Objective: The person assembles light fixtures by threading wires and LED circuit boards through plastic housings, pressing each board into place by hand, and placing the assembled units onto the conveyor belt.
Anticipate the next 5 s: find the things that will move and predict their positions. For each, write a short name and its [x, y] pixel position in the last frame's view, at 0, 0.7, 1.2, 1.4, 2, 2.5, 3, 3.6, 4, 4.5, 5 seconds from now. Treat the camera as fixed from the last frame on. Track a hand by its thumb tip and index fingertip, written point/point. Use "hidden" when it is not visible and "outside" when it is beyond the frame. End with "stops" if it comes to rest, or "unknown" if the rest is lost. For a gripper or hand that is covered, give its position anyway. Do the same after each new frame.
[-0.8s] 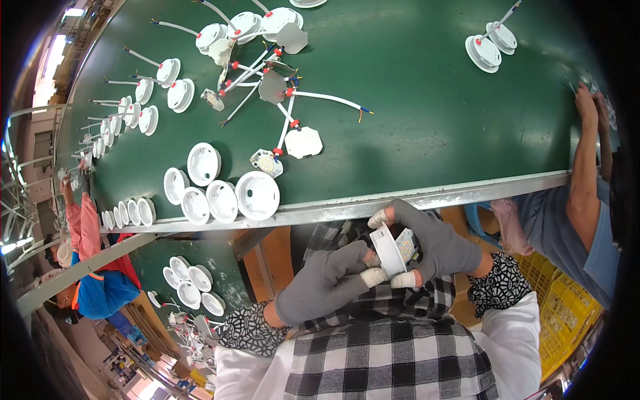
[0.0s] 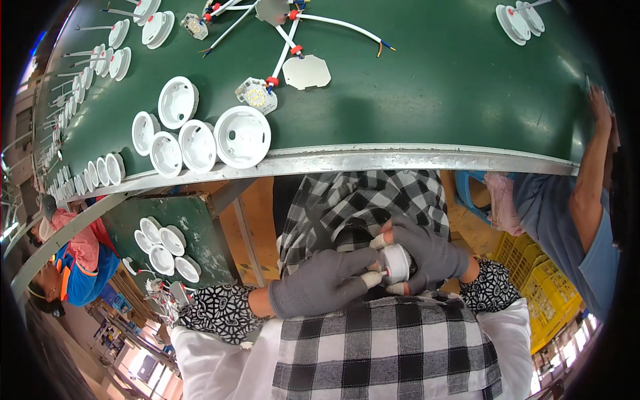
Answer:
white round plastic housing: [396, 264] [379, 247] [371, 265] [371, 263] [366, 261] [356, 263] [347, 258] [354, 249] [343, 243] [344, 248] [336, 250]
LED circuit board with white wire: [403, 227] [386, 242] [373, 266] [370, 263] [363, 262] [355, 260] [347, 257] [347, 248] [338, 243] [339, 247] [332, 248]
left hand: [374, 281]/[373, 272] [385, 277]/[372, 210] [364, 302]/[374, 233] [365, 296]/[377, 237] [361, 293]/[374, 234] [356, 283]/[366, 240] [345, 247]/[356, 232] [367, 292]/[357, 222] [356, 280]/[341, 211] [360, 281]/[348, 216] [348, 287]/[339, 216]
right hand: [392, 290]/[374, 242] [379, 283]/[386, 207] [402, 281]/[388, 276] [397, 285]/[383, 274] [386, 279]/[376, 272] [376, 271]/[361, 265] [371, 266]/[366, 237] [354, 246]/[341, 224] [346, 246]/[340, 227] [348, 243]/[339, 223] [341, 253]/[329, 222]

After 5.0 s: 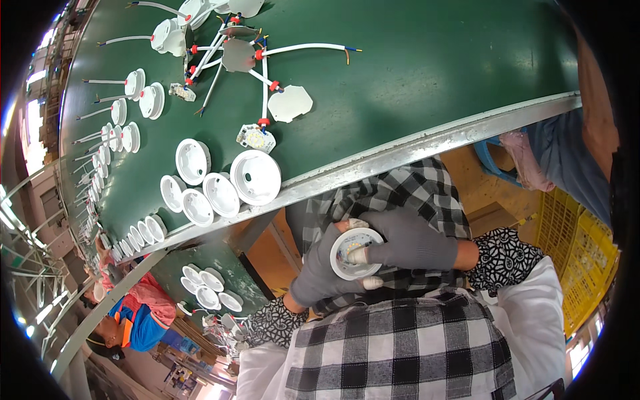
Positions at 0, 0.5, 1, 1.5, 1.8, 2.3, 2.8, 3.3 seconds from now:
white round plastic housing: [356, 254] [356, 255] [359, 249] [437, 142] outside outside stops
LED circuit board with white wire: [238, 55] [238, 55] [238, 55] [238, 55] [238, 55] [245, 40] [398, 211] [445, 161]
left hand: [378, 285]/[356, 222] [381, 282]/[357, 227] [382, 276]/[357, 225] [278, 222]/[221, 185] [243, 65]/[221, 55] [247, 61]/[229, 61] [313, 197]/[288, 146] [315, 224]/[303, 205]
right hand: [362, 255]/[348, 230] [359, 254]/[347, 233] [363, 248]/[349, 226] [452, 147]/[441, 121] [480, 22]/outside [349, 128]/[343, 99] [388, 195]/[362, 188] [440, 147]/[423, 151]

